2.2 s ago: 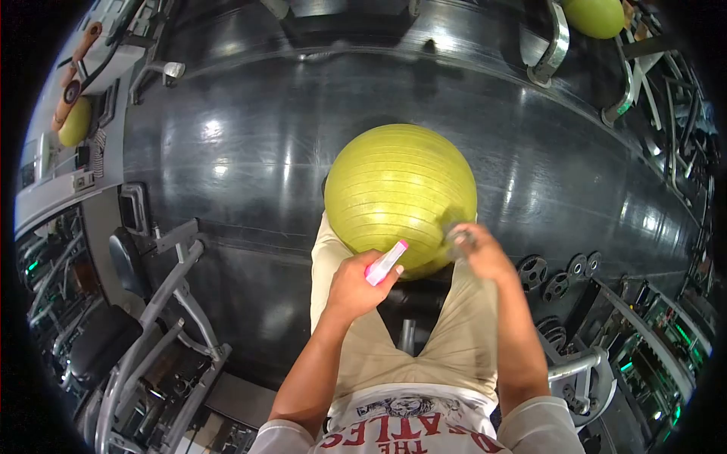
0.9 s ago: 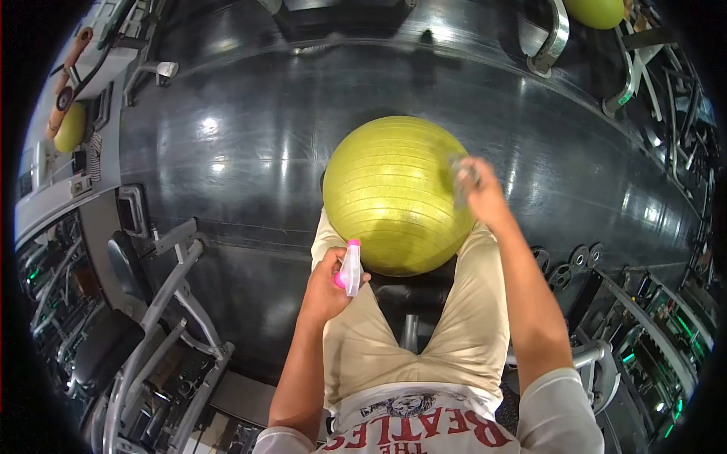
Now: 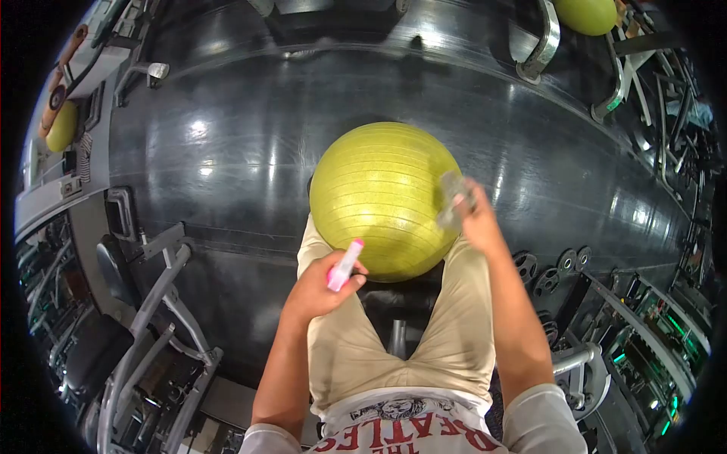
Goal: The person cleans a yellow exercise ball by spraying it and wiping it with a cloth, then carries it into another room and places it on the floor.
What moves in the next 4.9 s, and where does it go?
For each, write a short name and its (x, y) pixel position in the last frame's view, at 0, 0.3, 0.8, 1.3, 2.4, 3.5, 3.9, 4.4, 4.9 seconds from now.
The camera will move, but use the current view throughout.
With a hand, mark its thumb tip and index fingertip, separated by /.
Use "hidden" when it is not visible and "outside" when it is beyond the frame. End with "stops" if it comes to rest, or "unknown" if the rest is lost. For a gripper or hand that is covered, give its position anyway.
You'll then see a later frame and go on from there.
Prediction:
clear and pink spray bottle: (342, 272) (392, 266) (327, 270) (322, 279) (312, 266) (299, 269) (293, 265) (296, 269) (289, 265)
gray cleaning cloth: (453, 199) (491, 155) (416, 234) (469, 177) (407, 239) (378, 272) (376, 131) (386, 273) (371, 152)
left hand: (364, 280)/(361, 269) (409, 276)/(396, 273) (353, 276)/(348, 260) (347, 281)/(339, 271) (331, 264)/(329, 257) (318, 267)/(314, 251) (312, 259)/(310, 253) (314, 265)/(311, 252) (307, 256)/(303, 244)
right hand: (454, 196)/(459, 182) (495, 151)/(500, 142) (409, 242)/(414, 228) (469, 176)/(476, 167) (403, 258)/(398, 244) (366, 290)/(358, 282) (371, 140)/(371, 132) (381, 295)/(373, 283) (359, 161)/(362, 152)

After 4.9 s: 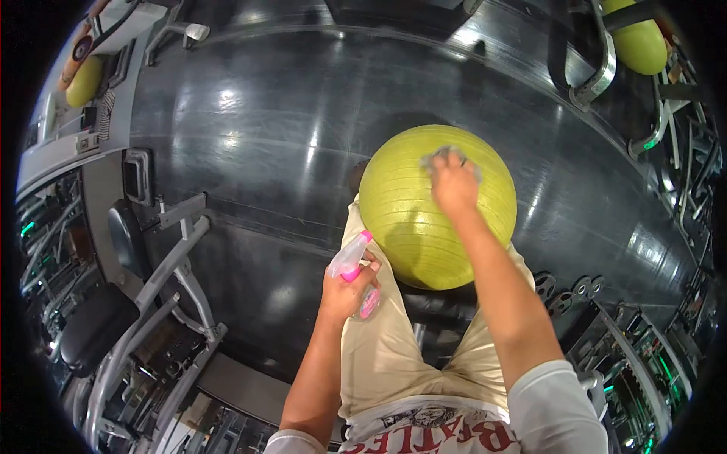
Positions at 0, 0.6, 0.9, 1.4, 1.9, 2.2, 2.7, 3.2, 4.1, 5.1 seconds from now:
clear and pink spray bottle: (353, 271) (363, 270) (359, 268) (343, 269) (341, 275) (337, 272) (346, 270) (349, 271) (365, 267) (359, 271)
gray cleaning cloth: (446, 160) (454, 288) (497, 127) (413, 259) (412, 121) (397, 224) (426, 126) (434, 280) (444, 296) (428, 299)
left hand: (376, 264)/(371, 249) (389, 263)/(381, 260) (382, 258)/(375, 252) (363, 258)/(359, 249) (360, 265)/(358, 259) (357, 262)/(355, 257) (365, 262)/(360, 251) (368, 262)/(362, 254) (385, 261)/(378, 252) (376, 264)/(371, 255)
right hand: (434, 167)/(436, 157) (449, 278)/(451, 269) (497, 123)/(502, 116) (400, 277)/(397, 267) (397, 138)/(393, 130) (392, 254)/(388, 250) (427, 143)/(425, 133) (421, 298)/(423, 290) (436, 302)/(437, 294) (432, 303)/(434, 296)

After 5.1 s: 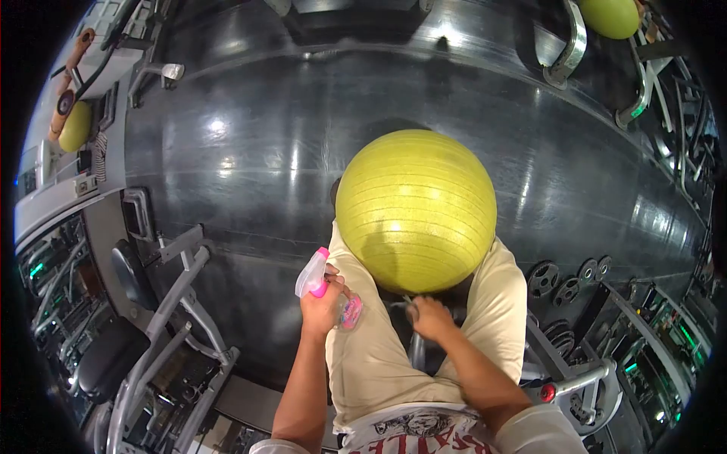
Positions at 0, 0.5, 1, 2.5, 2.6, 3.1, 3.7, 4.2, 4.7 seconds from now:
clear and pink spray bottle: (324, 287) (377, 241) (399, 200) (325, 271) (326, 269) (330, 265) (325, 266) (328, 265) (331, 263)
gray cleaning cloth: (409, 306) (460, 180) (425, 301) (473, 159) (481, 161) (354, 162) (492, 180) (410, 138) (495, 200)
left hand: (339, 279)/(334, 271) (396, 245)/(391, 230) (427, 206)/(406, 207) (336, 262)/(329, 251) (337, 261)/(330, 250) (341, 262)/(334, 245) (337, 263)/(330, 247) (338, 257)/(333, 245) (340, 255)/(336, 244)
right hand: (413, 311)/(416, 303) (452, 185)/(460, 178) (421, 304)/(428, 298) (475, 159)/(477, 155) (479, 155)/(483, 154) (330, 184)/(333, 180) (490, 157)/(494, 161) (406, 148)/(408, 143) (492, 194)/(495, 197)

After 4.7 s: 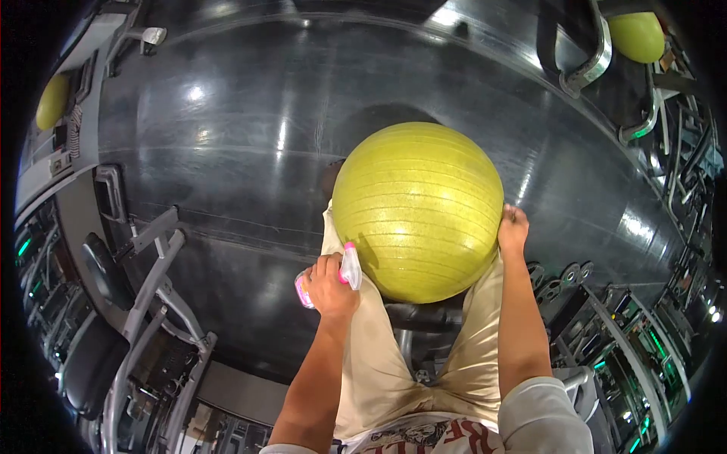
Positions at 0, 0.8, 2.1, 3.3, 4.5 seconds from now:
gray cleaning cloth: (507, 212) (510, 246) (476, 155) (412, 154) (425, 150)
right hand: (505, 206)/(507, 208) (510, 219)/(508, 221) (473, 156)/(476, 153) (380, 166)/(383, 157) (423, 158)/(421, 151)

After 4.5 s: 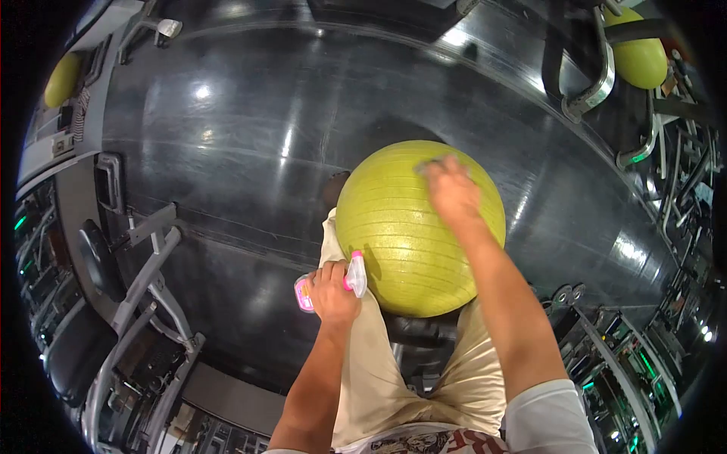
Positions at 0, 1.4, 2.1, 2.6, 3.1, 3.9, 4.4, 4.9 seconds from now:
clear and pink spray bottle: (336, 285) (406, 203) (338, 226) (333, 249) (325, 246) (321, 245) (331, 241) (353, 245)
gray cleaning cloth: (432, 168) (538, 231) (461, 148) hidden hidden hidden (415, 129) (470, 153)
left hand: (348, 280)/(347, 264) (421, 205)/(407, 207) (357, 228)/(344, 226) (352, 248)/(345, 240) (346, 240)/(340, 236) (343, 241)/(339, 239) (356, 236)/(351, 234) (380, 240)/(372, 239)
right hand: (430, 175)/(428, 168) (540, 228)/(542, 216) (459, 157)/(468, 149) (347, 185)/(345, 181) (459, 147)/(463, 145) (490, 166)/(496, 169) (410, 136)/(422, 135) (469, 156)/(472, 151)

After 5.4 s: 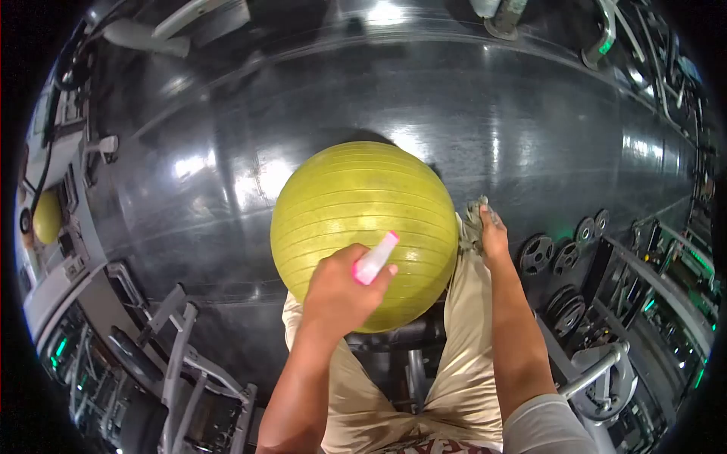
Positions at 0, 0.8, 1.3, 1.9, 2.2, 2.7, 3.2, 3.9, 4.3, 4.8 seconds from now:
yellow exercise ball: (365, 235) (364, 234) (356, 223) (329, 215) (331, 211) (361, 248) (355, 226) (351, 228) stops
clear and pink spray bottle: (369, 267) (327, 256) (312, 205) (210, 211) (226, 271) (232, 267) (251, 254) (302, 368) (280, 346) (285, 350)
gray cleaning cloth: (473, 225) (403, 220) (442, 165) (385, 295) (437, 180) (483, 226) (467, 223) (381, 142) (309, 260) (333, 168)
left hand: (392, 267)/(371, 267) (349, 261)/(329, 245) (340, 210)/(307, 203) (236, 188)/(219, 193) (238, 249)/(231, 233) (246, 229)/(246, 234) (274, 238)/(261, 239) (328, 363)/(310, 361) (291, 337)/(277, 336) (296, 338)/(290, 330)
right hand: (483, 206)/(477, 210) (401, 233)/(398, 217) (444, 164)/(443, 163) (387, 300)/(385, 285) (439, 162)/(449, 165) (465, 202)/(479, 208) (456, 214)/(473, 207) (367, 154)/(384, 141) (318, 287)/(312, 277) (336, 183)/(331, 163)

